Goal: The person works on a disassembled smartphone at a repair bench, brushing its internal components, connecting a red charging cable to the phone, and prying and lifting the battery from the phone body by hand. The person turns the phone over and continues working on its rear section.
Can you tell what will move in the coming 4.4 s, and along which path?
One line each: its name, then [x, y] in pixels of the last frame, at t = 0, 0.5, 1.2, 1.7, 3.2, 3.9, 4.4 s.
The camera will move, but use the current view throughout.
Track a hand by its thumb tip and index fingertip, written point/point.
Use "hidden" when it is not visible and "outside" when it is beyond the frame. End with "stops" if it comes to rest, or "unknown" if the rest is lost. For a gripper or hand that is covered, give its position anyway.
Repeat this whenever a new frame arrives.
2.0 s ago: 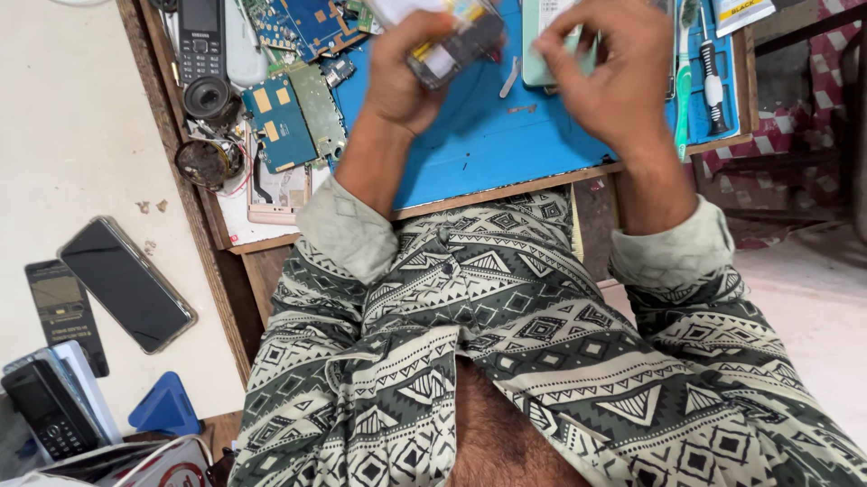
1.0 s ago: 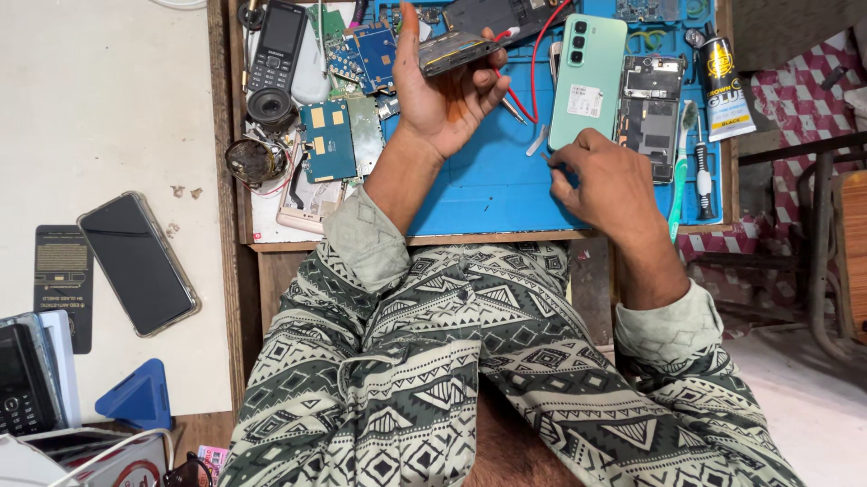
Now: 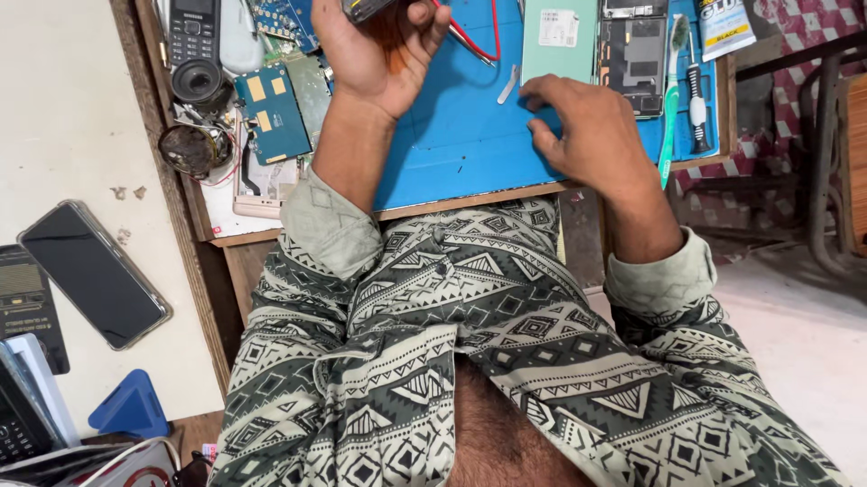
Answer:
disassembled smartphone body with battery: [368, 7] [372, 9] [390, 10] outside outside outside outside
right hand: [530, 125]/[526, 92] [536, 131]/[519, 88] [520, 92]/[518, 76] [527, 88]/[517, 70] [491, 85]/[499, 73] outside outside

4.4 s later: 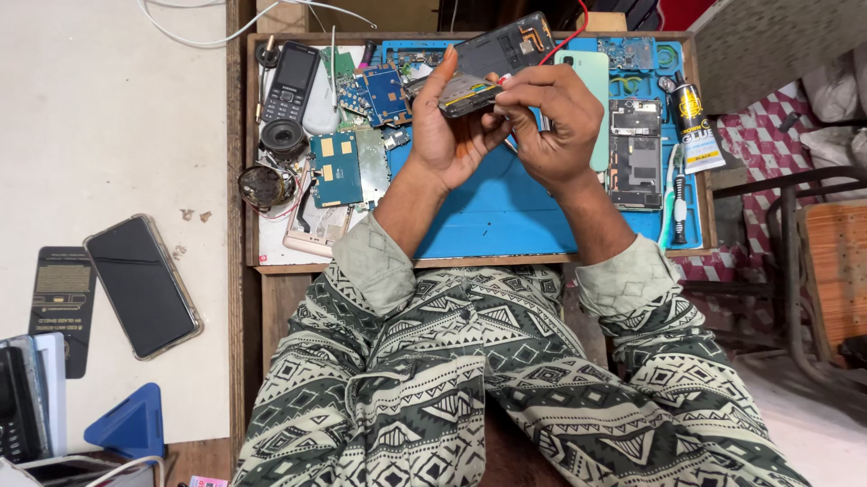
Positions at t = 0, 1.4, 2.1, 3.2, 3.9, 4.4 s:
left hand: [444, 53]/[491, 78] [459, 63]/[489, 82] [448, 63]/[484, 87] [456, 67]/[482, 85] stops

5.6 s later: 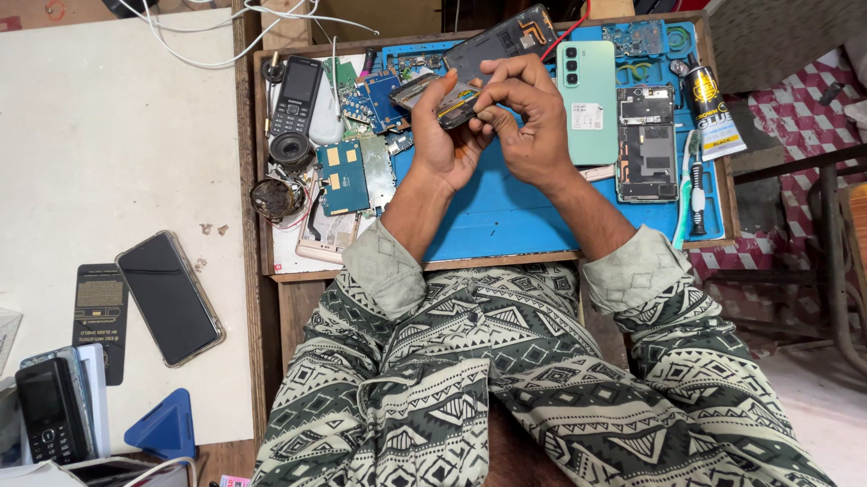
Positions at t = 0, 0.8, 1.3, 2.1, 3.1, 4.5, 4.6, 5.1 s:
right hand: [479, 105]/[477, 106] [495, 99]/[488, 96] [489, 94]/[492, 97] [491, 88]/[494, 95] [484, 100]/[483, 101] [495, 86]/[497, 93] [499, 91]/[498, 94] [485, 103]/[486, 105]

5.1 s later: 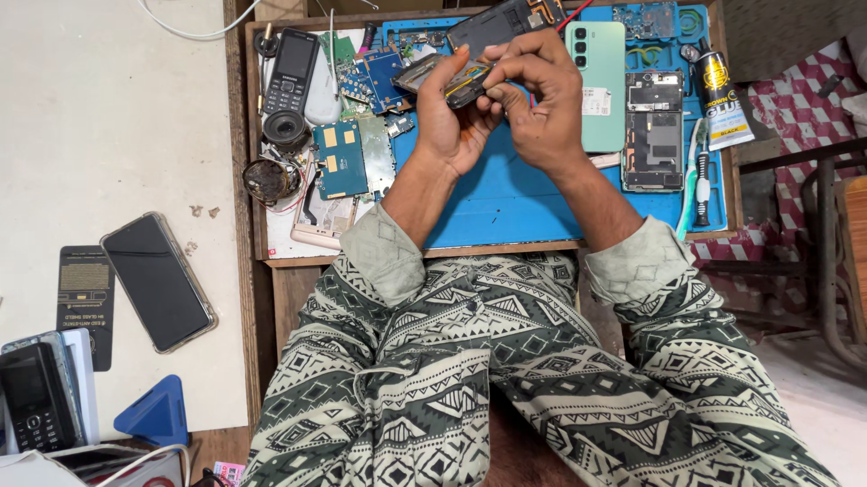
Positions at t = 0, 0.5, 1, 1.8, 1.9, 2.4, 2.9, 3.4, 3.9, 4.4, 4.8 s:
left hand: [459, 48]/[485, 64] [448, 36]/[484, 56] [450, 39]/[484, 56] [454, 44]/[482, 56] [453, 44]/[481, 58] [451, 45]/[477, 61] [452, 46]/[477, 61] [451, 37]/[482, 52] [448, 34]/[481, 50] [448, 35]/[481, 53] [456, 36]/[483, 55]
right hand: [488, 82]/[489, 84] [494, 73]/[498, 75] [497, 72]/[500, 76] [493, 72]/[491, 75] [491, 73]/[491, 78] [490, 77]/[486, 80] [488, 80]/[487, 79] [496, 67]/[501, 64] [496, 65]/[500, 62] [495, 66]/[499, 65] [494, 69]/[496, 69]

